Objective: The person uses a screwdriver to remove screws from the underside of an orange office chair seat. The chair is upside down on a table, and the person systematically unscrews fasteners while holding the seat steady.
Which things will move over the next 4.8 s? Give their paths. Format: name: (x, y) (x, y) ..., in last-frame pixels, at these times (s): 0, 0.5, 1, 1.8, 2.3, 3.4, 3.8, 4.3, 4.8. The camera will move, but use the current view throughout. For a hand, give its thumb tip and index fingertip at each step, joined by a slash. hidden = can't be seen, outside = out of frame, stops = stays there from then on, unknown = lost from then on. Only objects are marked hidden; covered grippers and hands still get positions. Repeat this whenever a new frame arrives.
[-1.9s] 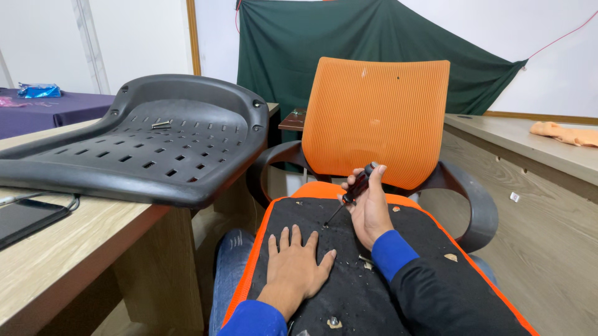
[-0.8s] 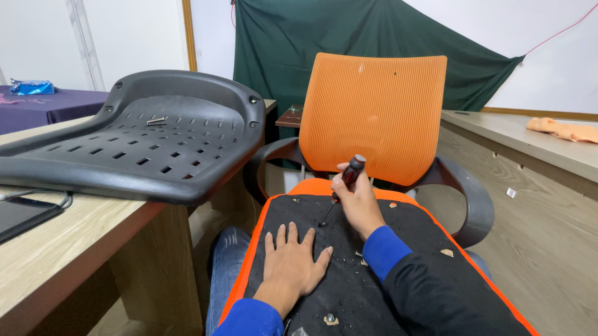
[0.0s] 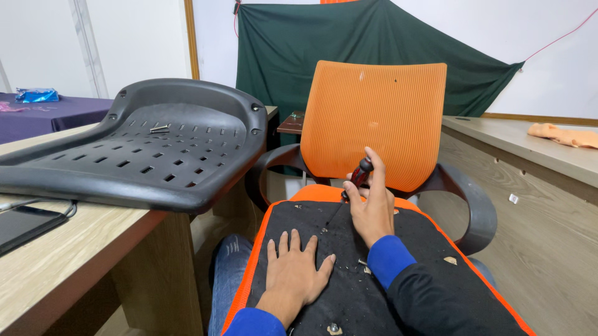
black and red screwdriver: (353, 185) (347, 187) (356, 190) (356, 187) (336, 189) (348, 194) stops
right hand: (347, 183)/(370, 149) (341, 188)/(358, 156) (350, 186)/(376, 155) (350, 182)/(370, 152) (350, 162)/(340, 163) (380, 163)/(353, 177) (382, 165)/(353, 177) (384, 164)/(354, 178) (385, 165)/(359, 179)

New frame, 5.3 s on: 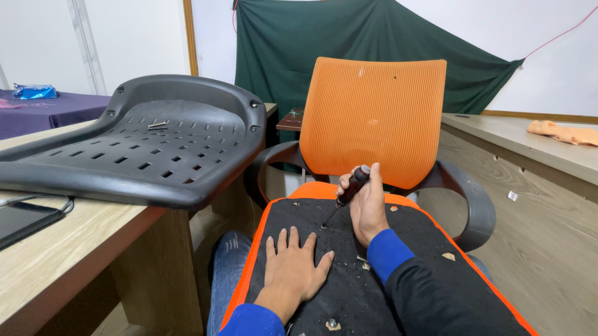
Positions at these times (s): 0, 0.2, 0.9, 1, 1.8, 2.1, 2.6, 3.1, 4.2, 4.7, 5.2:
right hand: (379, 162)/(355, 176) (378, 164)/(354, 173) (371, 164)/(347, 176) (360, 165)/(346, 173) (342, 175)/(349, 154) (343, 175)/(348, 156) (345, 177)/(355, 154) (340, 176)/(352, 155) (346, 173)/(352, 151) (348, 171)/(347, 156) (349, 174)/(353, 156)

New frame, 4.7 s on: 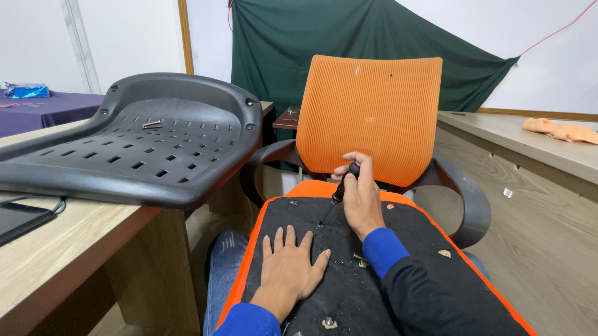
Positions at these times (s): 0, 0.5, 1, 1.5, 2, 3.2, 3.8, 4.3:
right hand: (345, 170)/(344, 155) (346, 173)/(350, 155) (339, 175)/(352, 157) (346, 176)/(359, 150) (350, 173)/(356, 153) (340, 174)/(353, 152) (352, 172)/(359, 154) (342, 174)/(347, 155)

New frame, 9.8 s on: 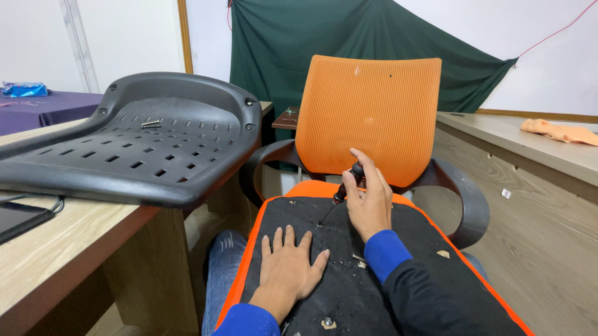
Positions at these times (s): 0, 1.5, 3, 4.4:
black and red screwdriver: (345, 188) (332, 191) (345, 187) (339, 192)
right hand: (347, 175)/(354, 153) (353, 166)/(334, 174) (336, 183)/(358, 169) (367, 162)/(342, 174)

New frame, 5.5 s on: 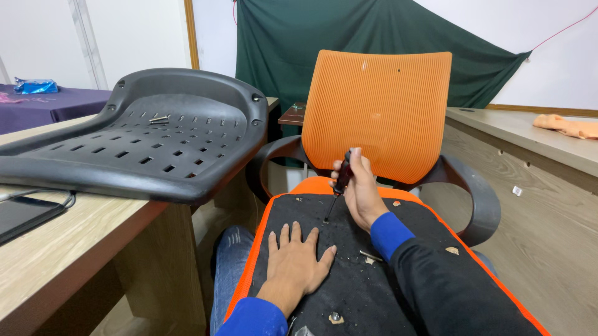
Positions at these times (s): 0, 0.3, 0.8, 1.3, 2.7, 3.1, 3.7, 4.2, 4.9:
black and red screwdriver: (342, 178) (341, 177) (338, 175) (341, 175) (343, 178) (344, 179) (347, 183) (354, 187) (357, 186)
right hand: (364, 151)/(346, 158) (361, 143)/(344, 157) (358, 143)/(336, 157) (361, 144)/(343, 156) (368, 145)/(342, 163) (369, 148)/(343, 164) (376, 159)/(349, 166) (386, 162)/(354, 173) (388, 159)/(364, 170)

